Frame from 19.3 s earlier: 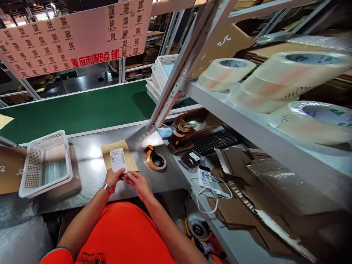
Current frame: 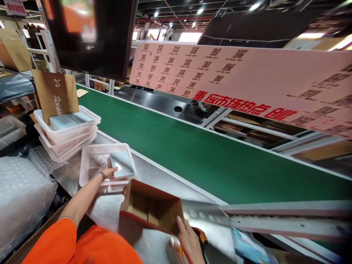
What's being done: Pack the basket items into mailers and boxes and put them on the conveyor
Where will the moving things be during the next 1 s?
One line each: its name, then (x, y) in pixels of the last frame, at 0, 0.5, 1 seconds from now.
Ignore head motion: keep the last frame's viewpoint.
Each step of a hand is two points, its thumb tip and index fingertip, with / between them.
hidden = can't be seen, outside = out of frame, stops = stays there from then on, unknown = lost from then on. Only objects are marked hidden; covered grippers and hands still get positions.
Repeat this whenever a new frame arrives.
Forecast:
light blue and pink product box: (121, 164) (128, 156) (153, 194)
left hand: (119, 167)/(114, 170) (128, 160)/(121, 156) (134, 202)/(141, 171)

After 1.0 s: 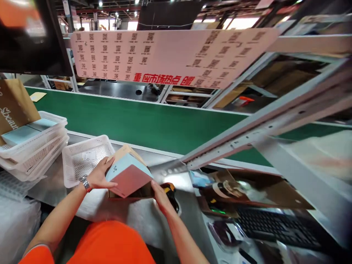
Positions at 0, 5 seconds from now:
yellow tape dispenser: (171, 197) (164, 227)
left hand: (115, 187)/(115, 158) (120, 175)/(117, 184)

